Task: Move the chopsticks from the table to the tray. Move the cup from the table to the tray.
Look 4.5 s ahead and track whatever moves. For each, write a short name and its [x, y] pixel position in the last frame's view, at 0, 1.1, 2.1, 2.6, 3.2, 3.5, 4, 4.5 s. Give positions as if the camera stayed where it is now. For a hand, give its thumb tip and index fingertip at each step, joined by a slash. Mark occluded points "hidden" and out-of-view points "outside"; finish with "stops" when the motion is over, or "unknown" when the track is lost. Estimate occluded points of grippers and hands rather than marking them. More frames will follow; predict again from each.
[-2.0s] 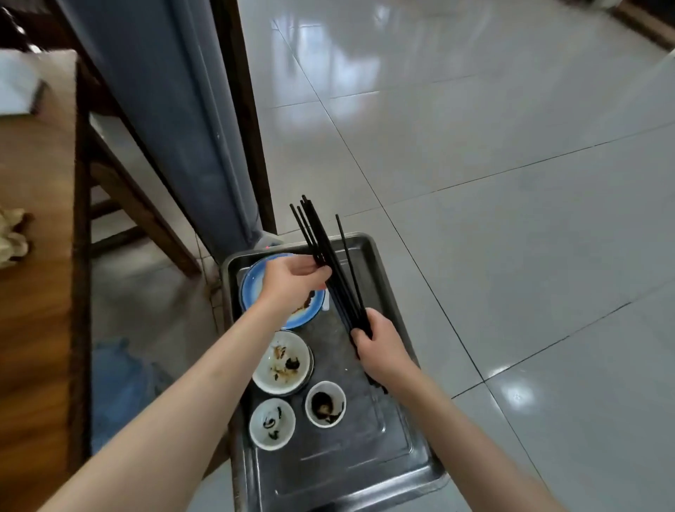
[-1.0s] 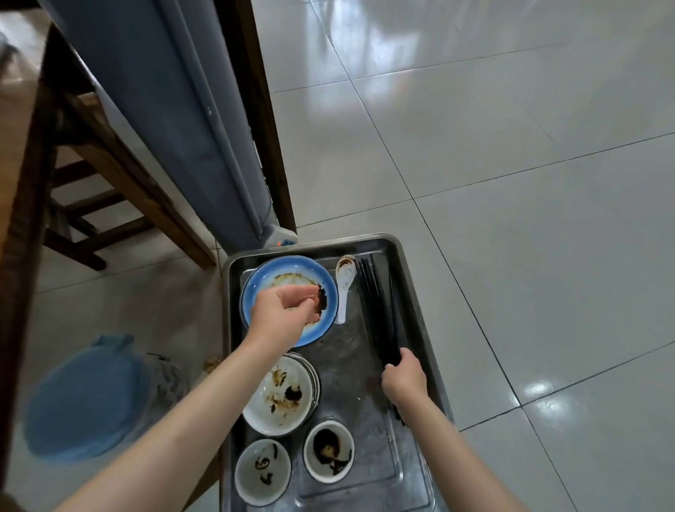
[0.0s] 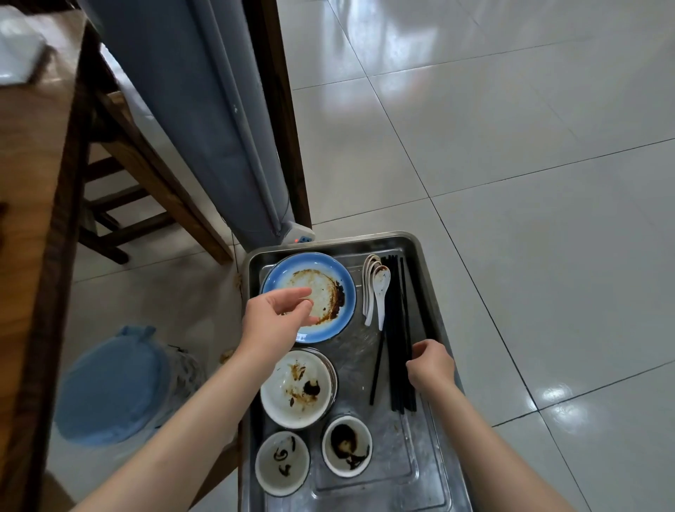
left hand: [309, 301]/[312, 287] [65, 403]/[37, 302] unknown
right hand: [414, 365]/[415, 348] [302, 388]/[340, 273] unknown

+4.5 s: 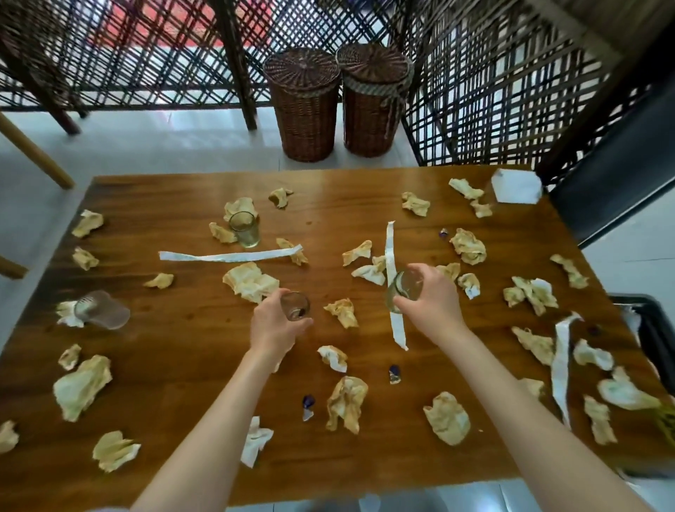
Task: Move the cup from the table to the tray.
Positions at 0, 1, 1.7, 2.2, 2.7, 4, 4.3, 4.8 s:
clear glass cup: [294, 306] outside outside outside [673, 459] [638, 443] [648, 447] [648, 447]
green glass cup: [405, 287] outside outside outside outside [674, 443] outside hidden
left hand: [314, 320]/[291, 292] outside outside outside outside/[673, 445] [654, 454]/[618, 422] outside/[636, 420] outside
right hand: [390, 295]/[406, 263] outside outside outside outside [668, 457]/[669, 428] outside outside

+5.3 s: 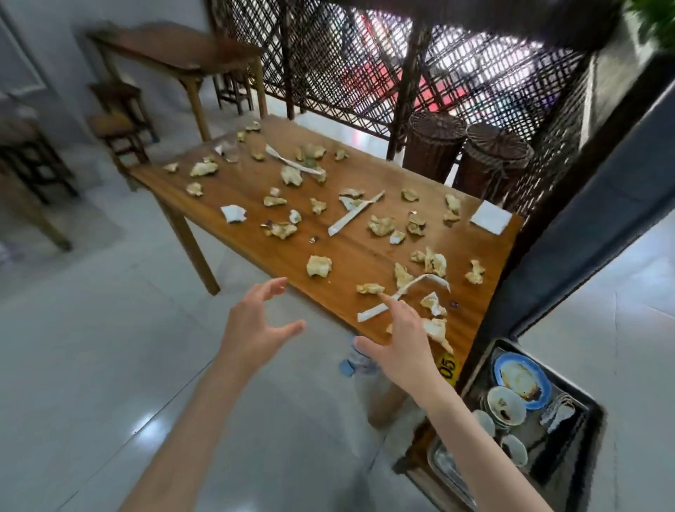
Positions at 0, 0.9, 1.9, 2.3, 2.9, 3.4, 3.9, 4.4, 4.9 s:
clear glass cup: [230, 152] [230, 152] [233, 147] [249, 138] [252, 119] [273, 142] [383, 262] [513, 373] [559, 437]
green glass cup: [308, 160] [308, 160] [308, 160] [312, 155] [291, 147] [296, 188] [387, 348] [537, 476] [599, 504]
left hand: [308, 324]/[286, 279] [219, 150]/[209, 132] [240, 152]/[238, 140] [255, 141]/[253, 130] [255, 126]/[259, 113] [272, 147]/[289, 134] [380, 273]/[401, 264] [505, 400]/[540, 374] [559, 457]/[579, 431]
right hand: [353, 333]/[380, 288] [255, 167]/[274, 149] [275, 153]/[293, 144] [301, 152]/[315, 141] [279, 136]/[302, 126] [279, 167]/[307, 167] [360, 315]/[400, 323] [513, 443]/[558, 450] [590, 491]/[619, 482]

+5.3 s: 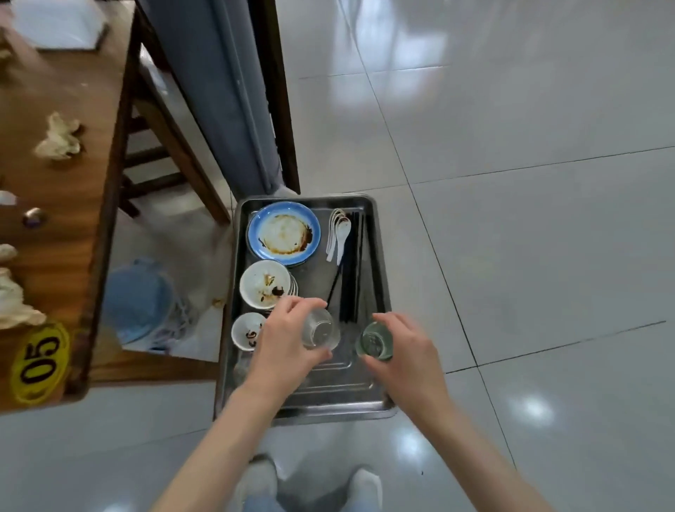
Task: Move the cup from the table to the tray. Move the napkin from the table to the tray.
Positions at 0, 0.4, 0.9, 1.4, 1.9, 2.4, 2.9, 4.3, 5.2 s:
clear glass cup: [320, 329] [330, 332] [336, 332] [337, 332] [336, 332] [335, 334] [334, 336] [325, 377] hidden
green glass cup: [374, 342] [372, 346] [366, 337] [366, 334] [362, 334] [362, 335] [363, 335] [360, 381] hidden
left hand: [334, 353]/[327, 303] [342, 349]/[333, 308] [344, 343]/[334, 309] [345, 341]/[335, 309] [344, 344]/[334, 311] [342, 347]/[332, 307] [340, 347]/[330, 313] [288, 332]/[252, 242] unknown
right hand: [361, 359]/[368, 318] [363, 363]/[365, 328] [360, 351]/[360, 319] [361, 346]/[360, 315] [356, 347]/[355, 314] [359, 350]/[358, 313] [363, 347]/[360, 310] [308, 331]/[330, 246] unknown

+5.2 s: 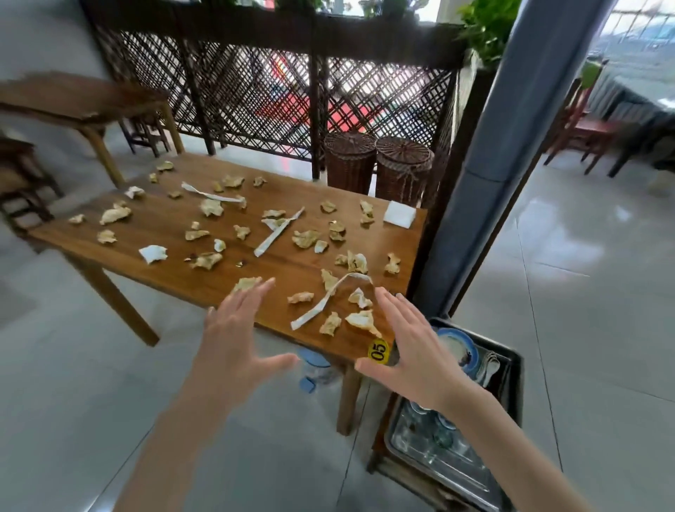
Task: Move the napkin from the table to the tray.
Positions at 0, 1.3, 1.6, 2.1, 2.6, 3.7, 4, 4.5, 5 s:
crumpled white napkin: [153, 253] [153, 253] [153, 253] [153, 253] [153, 253] [164, 229] [180, 228] [183, 229] [168, 221]
left hand: [306, 355]/[279, 272] [88, 195]/[53, 156] [75, 191]/[56, 161] [78, 211]/[80, 185] [121, 236]/[124, 212] [119, 244]/[123, 236] [119, 236]/[124, 233] [127, 222]/[130, 216] [100, 215]/[105, 209]
right hand: [351, 360]/[373, 282] [115, 197]/[128, 161] [94, 206]/[109, 172] [91, 222]/[117, 198] [142, 249]/[161, 231] [176, 237]/[172, 235] [188, 233]/[194, 229] [191, 233]/[196, 228] [179, 230]/[177, 221]

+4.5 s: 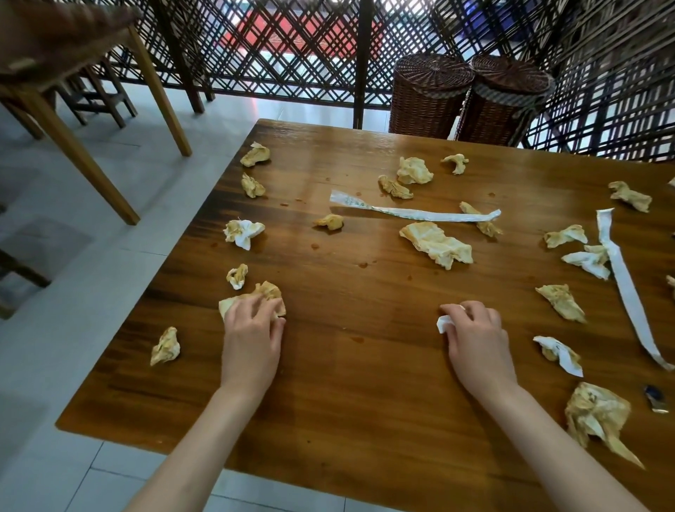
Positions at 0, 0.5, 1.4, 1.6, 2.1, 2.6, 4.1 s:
crumpled white napkin: [444, 323] [414, 315] [390, 277] [397, 250] hidden hidden hidden
large crumpled yellow napkin: [256, 301] [224, 306] [233, 245] [256, 222] [274, 215] [276, 209] [283, 164]
large pale yellow napkin: [437, 244] [437, 244] [437, 244] [437, 244] [461, 259] [457, 228] [432, 203]
crumpled pale yellow napkin: [415, 171] [415, 171] [415, 171] [415, 171] [415, 171] [415, 171] [391, 178]
left hand: [279, 320]/[274, 299] [221, 322]/[223, 302] [225, 260]/[229, 242] [250, 236]/[251, 216] [270, 220]/[269, 208] [266, 215]/[274, 205] [279, 166]/[275, 157]
right hand: [449, 324]/[443, 304] [427, 324]/[407, 301] [402, 288]/[392, 255] [407, 261]/[401, 232] [409, 232]/[409, 217] [411, 205]/[406, 190] [385, 183]/[386, 163]

